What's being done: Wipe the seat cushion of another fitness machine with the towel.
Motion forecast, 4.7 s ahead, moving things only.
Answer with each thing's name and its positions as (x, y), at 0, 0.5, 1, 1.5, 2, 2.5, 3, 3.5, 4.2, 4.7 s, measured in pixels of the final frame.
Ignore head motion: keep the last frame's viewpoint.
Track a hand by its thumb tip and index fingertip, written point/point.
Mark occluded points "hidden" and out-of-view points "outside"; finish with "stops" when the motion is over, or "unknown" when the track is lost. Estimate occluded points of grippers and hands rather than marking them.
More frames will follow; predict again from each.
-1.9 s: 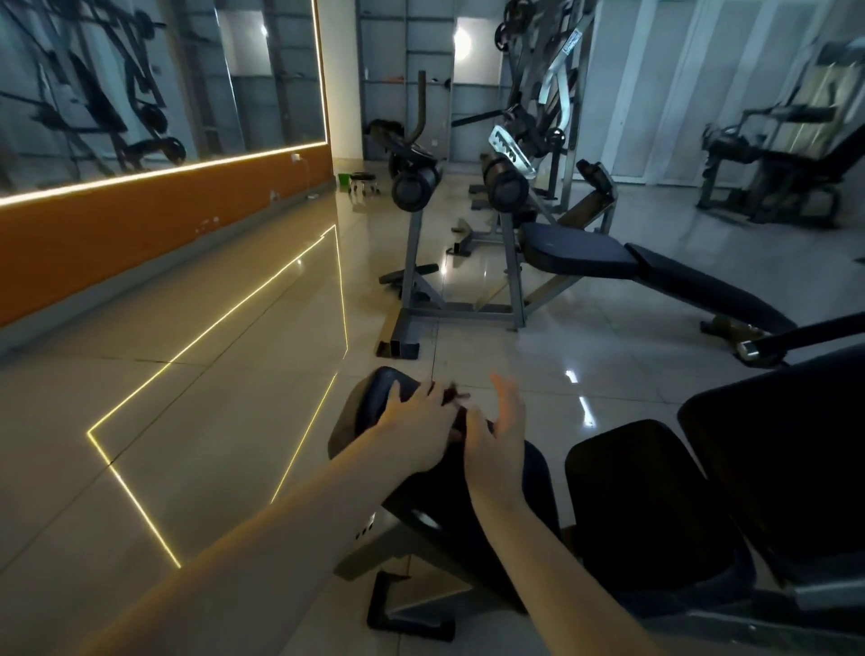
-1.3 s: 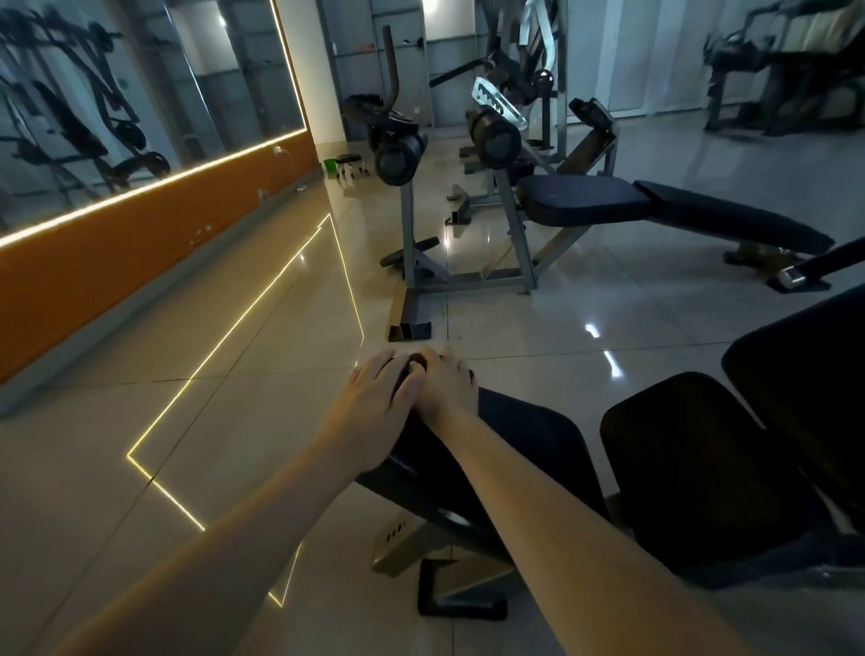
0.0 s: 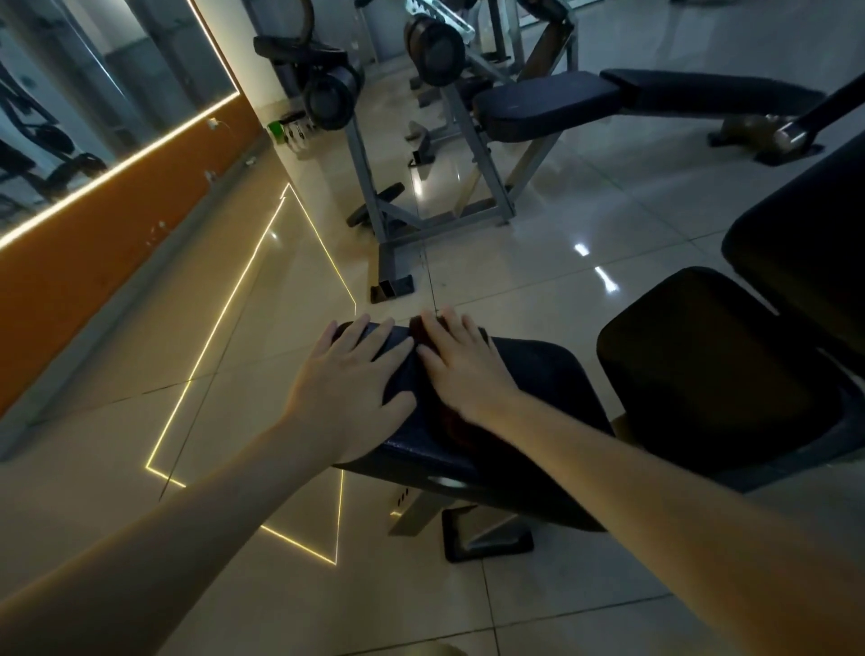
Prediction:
dark brown towel: (453, 392) (506, 476) (479, 398) (505, 368) (563, 428) (557, 442) (595, 471) (587, 479) (540, 392) (567, 406)
left hand: (416, 383)/(416, 324) (436, 398)/(431, 331) (447, 380)/(439, 326) (471, 377)/(464, 327) (499, 392)/(486, 337) (501, 393)/(489, 342) (499, 392)/(489, 341) (482, 388)/(469, 331) (440, 384)/(423, 324) (441, 386)/(438, 325)
right hand: (420, 341)/(425, 302) (482, 433)/(478, 375) (462, 357)/(459, 313) (490, 338)/(484, 335) (540, 385)/(527, 344) (551, 397)/(552, 359) (573, 415)/(566, 371) (566, 417)/(567, 367) (532, 343)/(530, 337) (539, 359)/(531, 340)

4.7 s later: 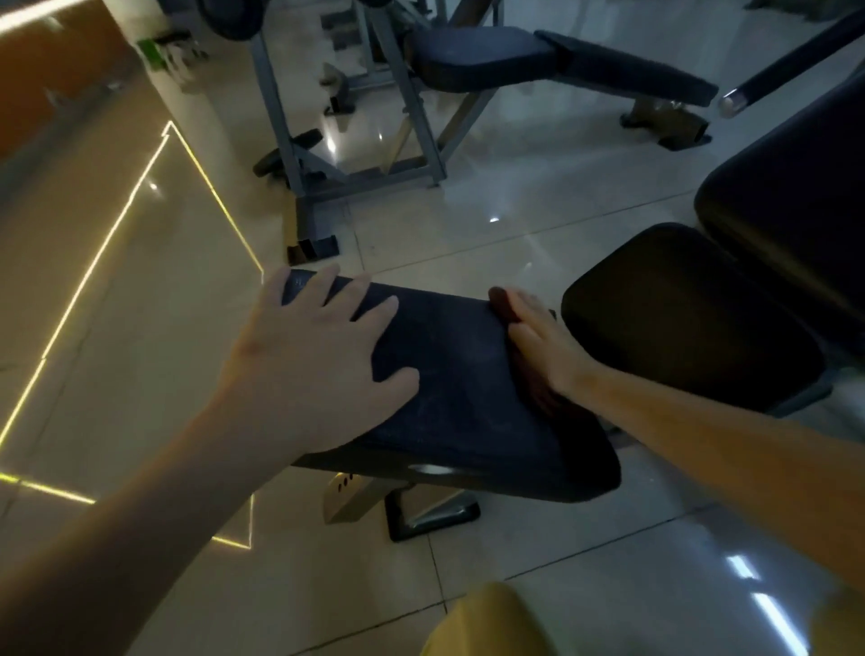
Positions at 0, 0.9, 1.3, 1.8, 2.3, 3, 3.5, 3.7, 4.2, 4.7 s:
dark brown towel: (535, 372) (494, 398) (564, 447) (538, 450) (385, 384) (338, 388) (394, 403) (385, 407) (526, 472) (364, 409)
left hand: (428, 351)/(405, 277) (404, 346)/(369, 298) (400, 349)/(365, 301) (397, 347)/(359, 306) (365, 328)/(322, 297) (300, 278)/(290, 260) (405, 398)/(314, 378) (381, 406)/(275, 412) (527, 462)/(469, 508) (378, 417)/(280, 457)
right hand: (508, 322)/(495, 301) (494, 333)/(501, 288) (544, 402)/(511, 349) (516, 412)/(473, 348) (342, 307)/(323, 244) (291, 361)/(275, 273) (458, 385)/(409, 329) (476, 407)/(430, 354) (483, 410)/(429, 359) (486, 411)/(434, 357)

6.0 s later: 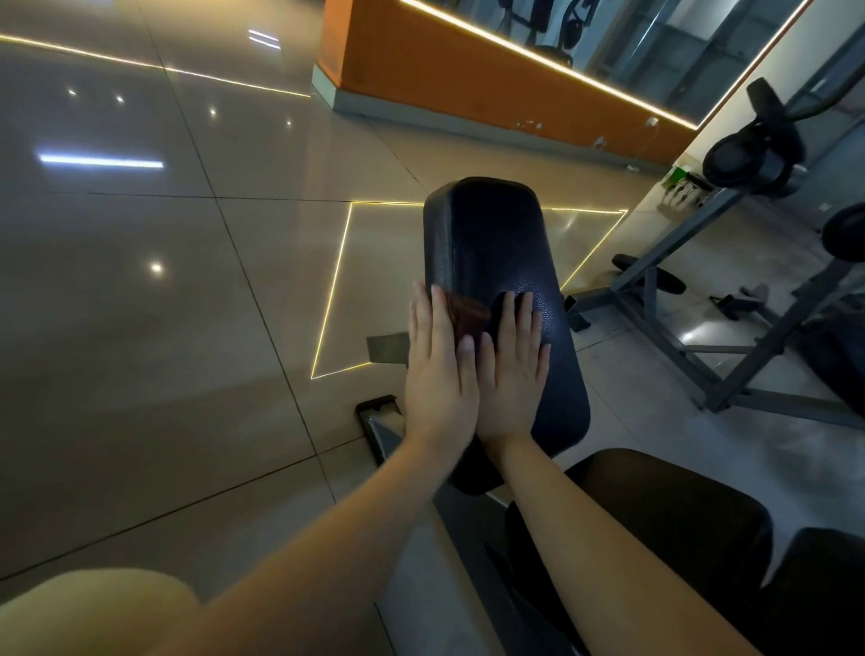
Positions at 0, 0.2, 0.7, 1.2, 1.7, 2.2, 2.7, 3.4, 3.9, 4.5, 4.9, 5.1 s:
dark brown towel: (462, 327) (462, 348) (448, 230) (448, 228) (461, 303) (446, 206) (473, 305) (458, 332) (460, 345) (450, 306) (465, 321) (463, 325)
left hand: (471, 331)/(429, 282) (464, 352)/(420, 309) (443, 232)/(432, 198) (438, 224)/(427, 194) (458, 308)/(430, 263) (437, 197)/(423, 170) (468, 311)/(441, 258) (454, 338)/(418, 294) (454, 345)/(417, 301) (454, 318)/(411, 271) (488, 346)/(463, 281) (479, 359)/(474, 294)

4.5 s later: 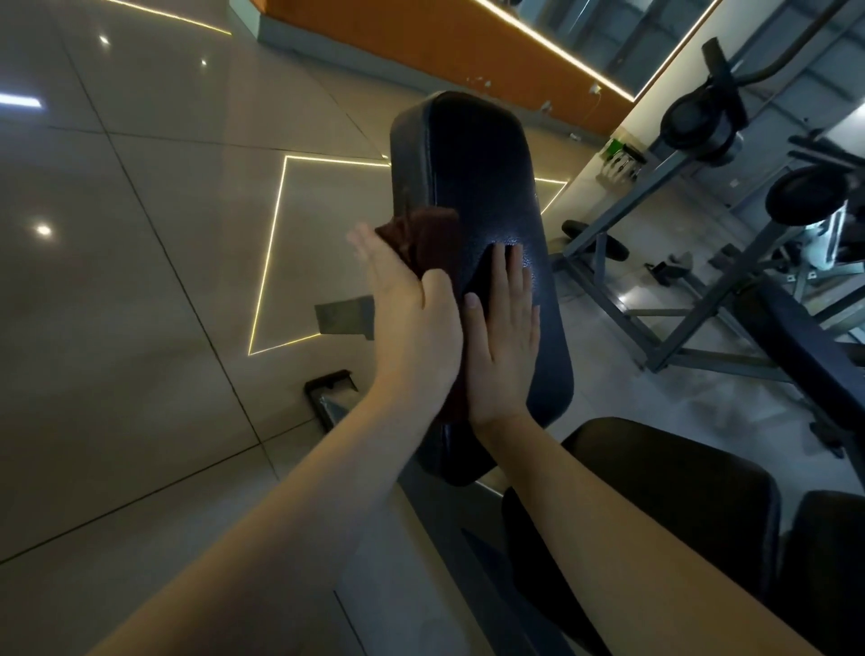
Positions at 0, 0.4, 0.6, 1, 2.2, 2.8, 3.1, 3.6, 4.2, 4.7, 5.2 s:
dark brown towel: (430, 257) (453, 275) (449, 280) (439, 371) (439, 264) (470, 270) (445, 171) (437, 258) (442, 238) (443, 142) (441, 353)
left hand: (437, 272)/(377, 213) (482, 306)/(450, 223) (470, 322)/(463, 240) (451, 408)/(415, 335) (464, 269)/(405, 198) (466, 302)/(458, 234) (450, 185)/(396, 124) (448, 281)/(410, 214) (444, 259)/(417, 193) (449, 142)/(393, 88) (451, 371)/(409, 305)

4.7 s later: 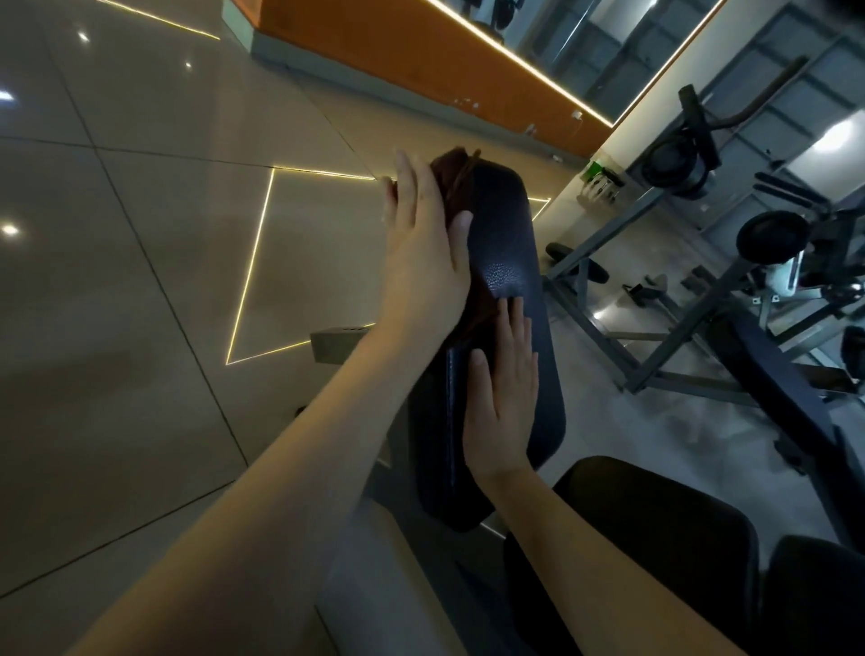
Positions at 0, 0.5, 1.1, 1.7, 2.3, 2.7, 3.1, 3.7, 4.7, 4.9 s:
dark brown towel: (456, 203) (450, 405) (446, 319) (459, 259) (504, 312) (459, 235) (457, 236) (504, 311) (483, 414) (497, 383)
left hand: (462, 206)/(409, 150) (459, 422)/(421, 358) (462, 338)/(416, 278) (465, 272)/(421, 209) (522, 259)/(563, 216) (468, 209)/(519, 166) (471, 211)/(506, 166) (525, 268)/(527, 245) (510, 326)/(536, 281) (515, 326)/(540, 281)
right hand: (482, 348)/(506, 299) (489, 351)/(507, 302) (483, 349)/(509, 304) (485, 350)/(508, 303) (498, 320)/(522, 290) (479, 197)/(521, 207) (483, 178)/(497, 165) (523, 294)/(553, 271) (491, 407)/(549, 385) (545, 372)/(579, 380)

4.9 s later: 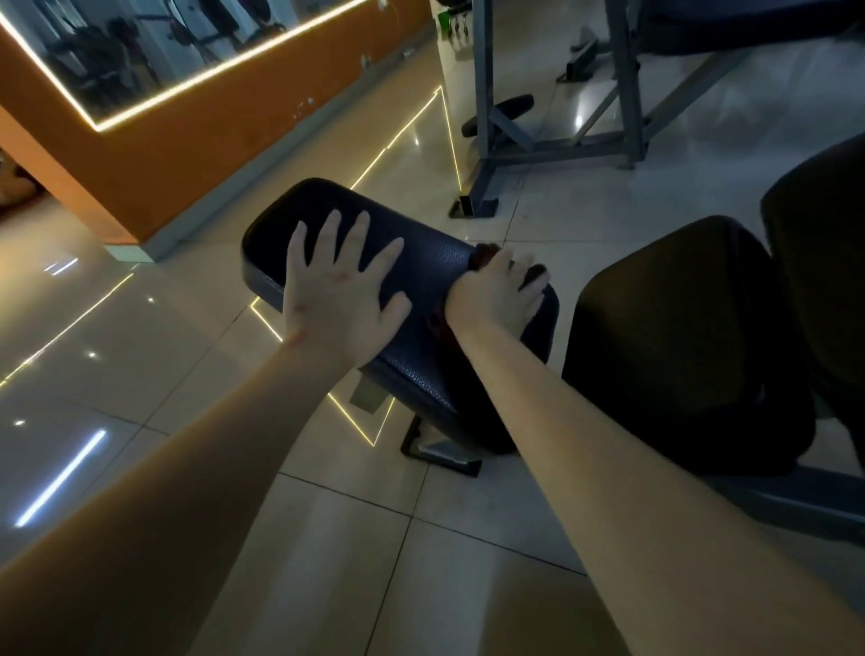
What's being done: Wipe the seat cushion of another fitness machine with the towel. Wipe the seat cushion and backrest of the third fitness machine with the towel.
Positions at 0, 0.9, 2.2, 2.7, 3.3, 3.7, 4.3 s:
dark brown towel: (459, 318) (432, 341) (321, 276) outside hidden hidden hidden
left hand: (407, 283)/(398, 229) (397, 279)/(384, 237) (290, 224)/(252, 181) outside unknown
right hand: (478, 276)/(514, 249) (436, 317)/(439, 259) (282, 240)/(261, 204) outside unknown

